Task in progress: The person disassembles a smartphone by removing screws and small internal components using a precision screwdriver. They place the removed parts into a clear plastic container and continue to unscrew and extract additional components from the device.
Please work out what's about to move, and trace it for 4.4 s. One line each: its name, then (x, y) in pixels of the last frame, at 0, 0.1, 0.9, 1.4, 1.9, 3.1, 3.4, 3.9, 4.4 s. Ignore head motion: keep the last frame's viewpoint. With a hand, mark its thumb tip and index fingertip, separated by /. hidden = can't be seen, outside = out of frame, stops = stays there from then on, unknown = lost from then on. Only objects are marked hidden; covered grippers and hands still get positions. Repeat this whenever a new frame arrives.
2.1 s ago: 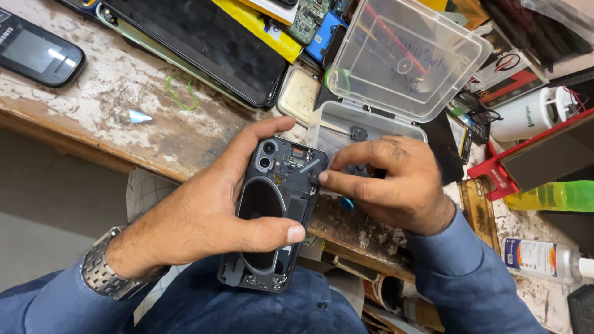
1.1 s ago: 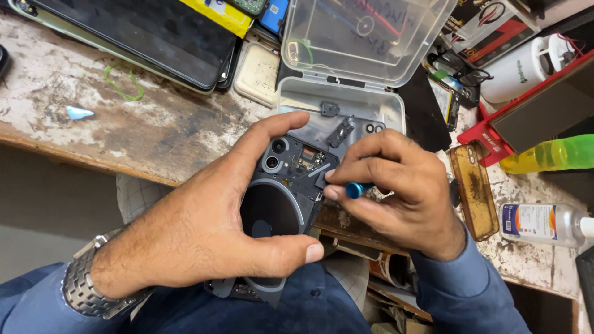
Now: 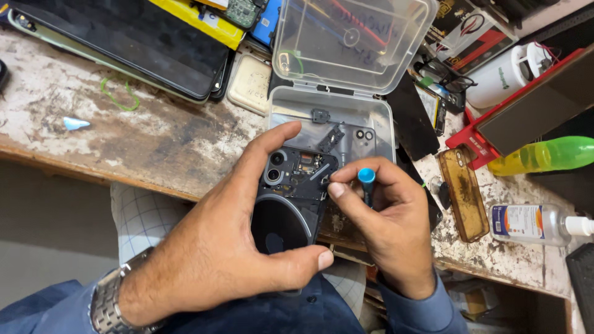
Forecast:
opened dark smartphone: (288, 218) (289, 219) (297, 221) (297, 219) (293, 220) (237, 222) (229, 219) (223, 220) (218, 224)
blue precision screwdriver: (368, 185) (368, 177) (353, 184) (360, 179) (362, 179) (411, 223) (432, 215) (412, 190) (309, 137)
left hand: (322, 265)/(291, 121) (322, 267)/(291, 124) (328, 270)/(293, 126) (324, 266)/(289, 122) (319, 257)/(289, 124) (278, 234)/(228, 116) (266, 230)/(222, 113) (258, 234)/(219, 113) (250, 238)/(224, 121)
right hand: (335, 188)/(339, 180) (331, 185)/(337, 176) (327, 183)/(334, 146) (336, 193)/(328, 152) (329, 191)/(332, 149) (460, 210)/(408, 218) (481, 203)/(428, 218) (371, 195)/(369, 174) (297, 180)/(286, 129)

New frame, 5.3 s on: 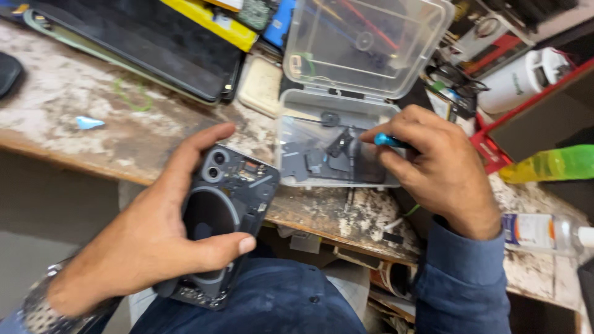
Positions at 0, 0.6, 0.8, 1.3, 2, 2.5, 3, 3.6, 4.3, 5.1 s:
opened dark smartphone: (218, 226) (233, 220) (237, 221) (246, 225) (260, 235) (256, 236) (258, 236) (257, 235) (264, 240) (263, 239)
blue precision screwdriver: (390, 142) (383, 220) (383, 221) (330, 220) (314, 218) (315, 199) (314, 202) (314, 200) (321, 196) (322, 203)
left hand: (247, 243)/(230, 124) (269, 239)/(233, 117) (273, 237)/(232, 118) (276, 248)/(244, 126) (288, 262)/(265, 146) (264, 216)/(265, 153) (269, 220)/(265, 158) (273, 229)/(263, 154) (284, 269)/(270, 152) (283, 268)/(266, 158)
right hand: (381, 154)/(368, 136) (352, 211)/(355, 185) (350, 212)/(352, 186) (294, 209)/(297, 170) (283, 214)/(283, 174) (297, 208)/(283, 178) (288, 212)/(281, 180) (296, 210)/(282, 180) (299, 210)/(284, 181) (301, 213)/(289, 183)

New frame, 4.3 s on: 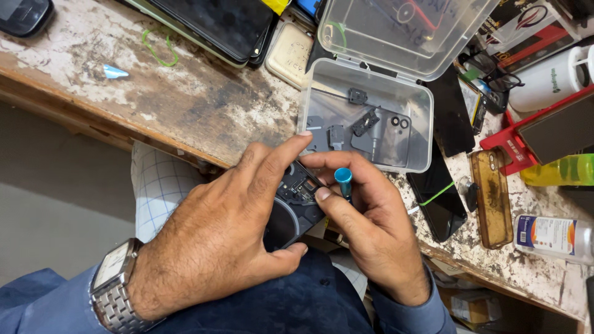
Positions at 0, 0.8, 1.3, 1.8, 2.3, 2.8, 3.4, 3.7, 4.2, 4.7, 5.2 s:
opened dark smartphone: (281, 223) (281, 222) (285, 217) (287, 218) (289, 218) (284, 216) (248, 226) (242, 225) (244, 222) (256, 220) (259, 223)
blue precision screwdriver: (345, 183) (347, 190) (351, 189) (350, 201) (345, 196) (347, 190) (403, 114) (373, 105) (353, 118) (386, 117) (361, 125)
small gray cover plate: (336, 136) (336, 136) (336, 136) (336, 136) (336, 136) (336, 136) (336, 136) (336, 136) (328, 130) (360, 105) (332, 126)
left hand: (298, 255)/(296, 131) (296, 254)/(289, 137) (302, 254)/(300, 130) (304, 259)/(305, 130) (308, 253)/(304, 130) (305, 255)/(306, 131) (271, 252)/(286, 140) (267, 245)/(278, 137) (267, 228)/(273, 126) (285, 237)/(276, 122) (286, 242)/(278, 126)
right hand: (320, 195)/(307, 164) (324, 199)/(313, 166) (333, 200)/(316, 191) (318, 216)/(309, 202) (309, 209)/(308, 195) (306, 205)/(303, 187) (384, 108)/(384, 91) (356, 108)/(355, 86) (339, 139)/(348, 116) (367, 129)/(361, 88) (343, 135)/(340, 120)

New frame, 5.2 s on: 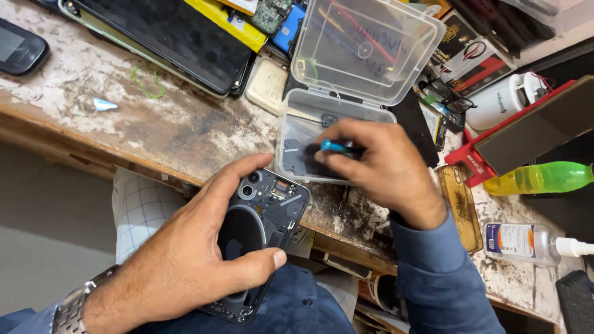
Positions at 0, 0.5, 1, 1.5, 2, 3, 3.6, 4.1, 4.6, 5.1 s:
opened dark smartphone: (251, 243) (248, 244) (246, 244) (252, 245) (264, 243) (266, 242) (269, 242) stops
blue precision screwdriver: (338, 148) (352, 125) (383, 104) (404, 115) (367, 181) (318, 225) (320, 210) (318, 210) (303, 226) (352, 235)
small square black phone component: (329, 120) (328, 120) (350, 108) (375, 116) (333, 179) (299, 195) (299, 198) (297, 208) (306, 206) (315, 204)
left hand: (276, 259)/(264, 153) (271, 260)/(262, 155) (272, 258)/(260, 151) (279, 259)/(269, 152) (290, 271)/(279, 156) (295, 275)/(285, 160) stops
right hand: (323, 159)/(319, 145) (335, 132)/(334, 112) (359, 107)/(357, 105) (393, 112)/(394, 112) (337, 196)/(345, 178) (313, 224)/(303, 195) (300, 217)/(306, 188) (301, 223)/(308, 207) (313, 227)/(281, 195) (319, 220)/(326, 206)

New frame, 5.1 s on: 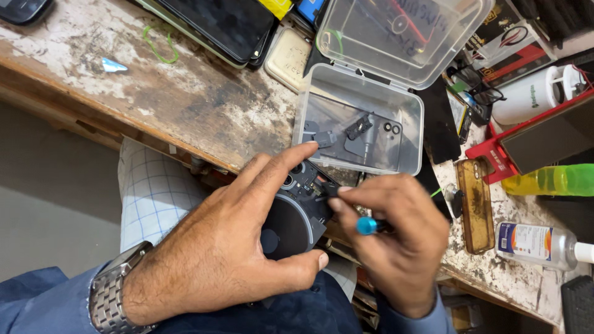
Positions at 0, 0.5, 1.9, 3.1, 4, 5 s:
blue precision screwdriver: (373, 226) (340, 237) (369, 200) (362, 204) (370, 189) (343, 227)
right hand: (338, 208)/(347, 194) (330, 218)/(332, 193) (321, 205)/(347, 176) (322, 202)/(346, 170) (330, 200)/(336, 178) (336, 201)/(336, 175)

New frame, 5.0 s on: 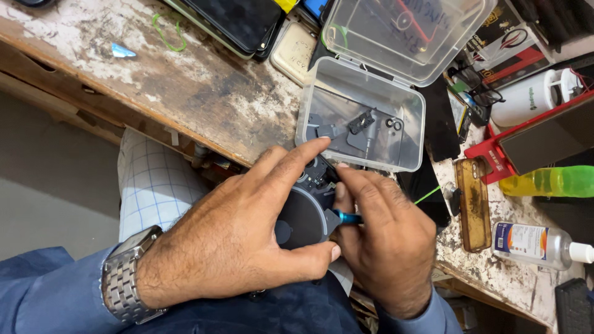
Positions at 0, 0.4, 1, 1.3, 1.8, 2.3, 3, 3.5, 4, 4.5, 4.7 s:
blue precision screwdriver: (349, 218) (362, 208) (341, 212) (372, 208) (408, 199) (408, 211) (386, 219) (355, 239) (341, 234) (344, 228) (346, 227)
small square black phone component: (329, 174) (337, 174) (335, 174) (348, 170) (369, 173) (378, 185) (366, 187) (342, 177) (330, 177) stops
left hand: (322, 257)/(317, 139) (326, 261)/(317, 137) (324, 260)/(318, 140) (322, 259)/(316, 141) (321, 258)/(313, 138) (320, 243)/(308, 126) (323, 240)/(310, 120) (329, 252)/(318, 130) (328, 255)/(316, 133) stops
right hand: (342, 192)/(344, 166) (350, 176)/(355, 170) (354, 205)/(340, 177) (366, 192)/(357, 170) (384, 178)/(394, 168) (393, 193)/(401, 184) (373, 194)/(390, 186) (352, 204)/(362, 193) (328, 225)/(339, 197) (324, 193)/(341, 183) (331, 193)/(346, 180)

